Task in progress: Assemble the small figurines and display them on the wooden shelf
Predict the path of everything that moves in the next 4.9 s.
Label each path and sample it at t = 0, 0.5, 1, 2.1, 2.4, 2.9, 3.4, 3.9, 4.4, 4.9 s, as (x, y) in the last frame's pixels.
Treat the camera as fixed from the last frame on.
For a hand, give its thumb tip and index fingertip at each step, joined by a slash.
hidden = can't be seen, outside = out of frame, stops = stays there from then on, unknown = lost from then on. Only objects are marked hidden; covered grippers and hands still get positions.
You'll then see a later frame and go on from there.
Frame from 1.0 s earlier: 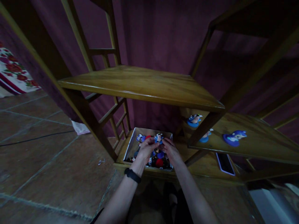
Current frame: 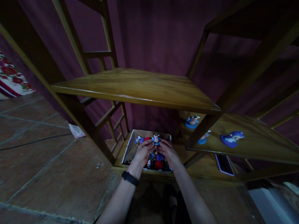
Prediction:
small figurine with blue base: (156, 140) (156, 143) (157, 141) (161, 146) (162, 147) (161, 147) (157, 143) (157, 141) stops
left hand: (156, 144)/(154, 141) (155, 145)/(154, 140) (160, 146)/(159, 141) (157, 151)/(160, 140) (155, 151)/(159, 141) (155, 152)/(159, 141) (159, 149)/(157, 143) (159, 147)/(157, 143) stops
right hand: (160, 143)/(160, 140) (159, 144)/(160, 139) (160, 144)/(160, 140) (161, 148)/(161, 141) (161, 150)/(160, 142) (160, 150)/(160, 142) (161, 146)/(161, 142) stops

